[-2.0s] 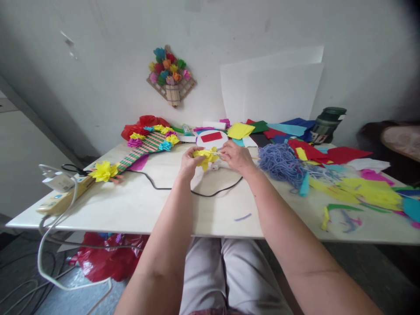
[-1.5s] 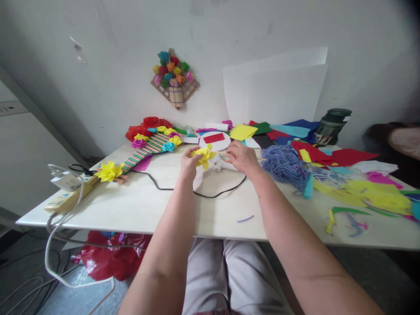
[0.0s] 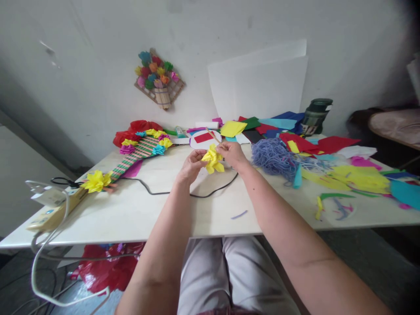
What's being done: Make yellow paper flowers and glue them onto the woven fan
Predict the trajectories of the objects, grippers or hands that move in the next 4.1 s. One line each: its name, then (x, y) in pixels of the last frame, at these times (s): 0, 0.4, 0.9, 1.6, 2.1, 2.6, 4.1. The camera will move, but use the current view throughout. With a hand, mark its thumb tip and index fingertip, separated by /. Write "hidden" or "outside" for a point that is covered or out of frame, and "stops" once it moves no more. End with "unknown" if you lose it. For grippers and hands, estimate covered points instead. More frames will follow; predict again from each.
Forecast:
yellow paper flower: (213, 160) (212, 166) (210, 169) (209, 170) (210, 171) (211, 174) (208, 169)
thin wooden stick: (221, 144) (217, 149) (213, 152) (212, 150) (213, 154) (211, 156) (213, 152)
left hand: (207, 163)/(205, 152) (201, 154)/(204, 156) (203, 154)/(202, 162) (204, 155)/(204, 160) stops
right hand: (216, 148)/(221, 153) (213, 154)/(218, 158) (209, 157)/(213, 160) (211, 158)/(212, 158) (213, 162)/(211, 161) (213, 163)/(210, 163) (211, 153)/(211, 155)

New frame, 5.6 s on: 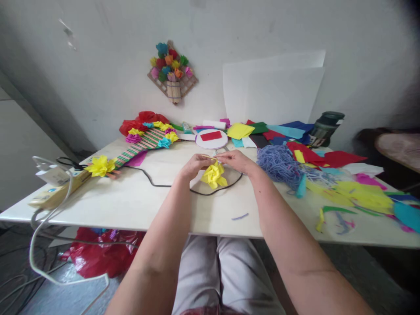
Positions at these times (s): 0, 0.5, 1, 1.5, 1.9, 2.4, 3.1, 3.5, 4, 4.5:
thin wooden stick: (220, 157) (220, 159) (222, 158) (222, 159) (222, 158) (222, 158) (223, 158) (224, 158) (227, 158) (230, 159)

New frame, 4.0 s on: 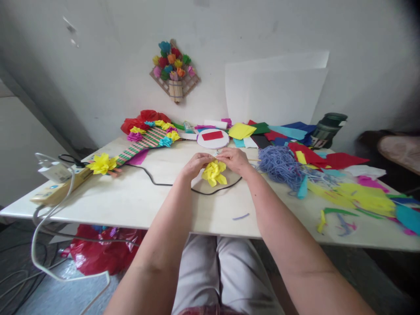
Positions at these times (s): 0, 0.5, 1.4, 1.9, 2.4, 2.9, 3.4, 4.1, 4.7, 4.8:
thin wooden stick: (228, 158) (231, 159) (235, 159) (236, 158) (236, 158) (236, 159) (237, 158) (236, 159) (239, 160) (240, 159)

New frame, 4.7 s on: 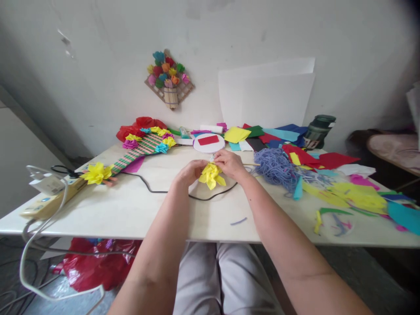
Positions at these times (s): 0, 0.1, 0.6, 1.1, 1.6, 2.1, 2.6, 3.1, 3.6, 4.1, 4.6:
left hand: (208, 163)/(210, 165) (209, 165)/(212, 165) (210, 161)/(212, 166) (212, 163)/(212, 168) (215, 172)/(214, 160) (218, 173)/(215, 160) (218, 173)/(216, 161) (214, 160)/(213, 168) stops

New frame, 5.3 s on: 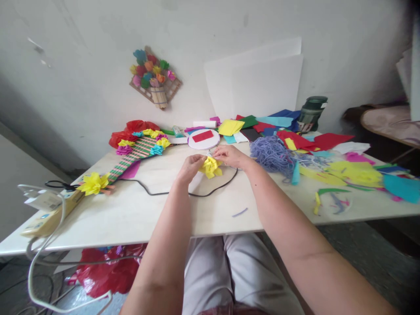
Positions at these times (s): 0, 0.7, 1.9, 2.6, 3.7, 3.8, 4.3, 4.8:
yellow paper flower: (211, 167) (210, 166) (210, 165) (210, 164) (207, 160) (207, 160) stops
left hand: (208, 157)/(208, 162) (205, 157)/(207, 160) (210, 164)/(205, 155) (210, 164)/(207, 153) (209, 162)/(205, 153) (209, 163)/(205, 153) (208, 162)/(203, 153) (205, 161)/(201, 152)
right hand: (214, 158)/(212, 161) (214, 156)/(210, 159) (213, 156)/(208, 158) (212, 155)/(208, 156) (216, 153)/(213, 152) stops

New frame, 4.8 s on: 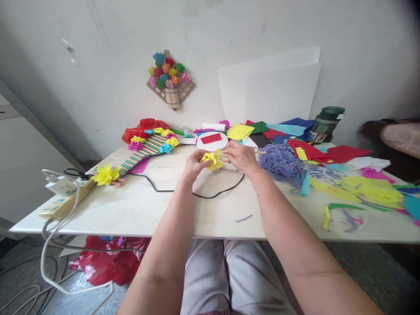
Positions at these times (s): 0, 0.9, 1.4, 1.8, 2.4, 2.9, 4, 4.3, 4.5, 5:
yellow paper flower: (213, 160) (210, 159) (210, 158) (218, 161) (220, 163) (218, 170) stops
thin wooden stick: (239, 153) (243, 153) (233, 150) (228, 149) (227, 150) (223, 153) (222, 156) stops
left hand: (213, 163)/(209, 154) (211, 162)/(207, 153) (209, 159)/(203, 151) (217, 162)/(210, 154) (210, 152)/(215, 157) (215, 160)/(213, 163) stops
right hand: (223, 153)/(221, 155) (229, 153)/(226, 154) (230, 152)/(230, 152) (221, 153)/(223, 155) (222, 154)/(226, 157) (219, 159)/(220, 160) (219, 157)/(216, 157) (219, 160)/(215, 159) stops

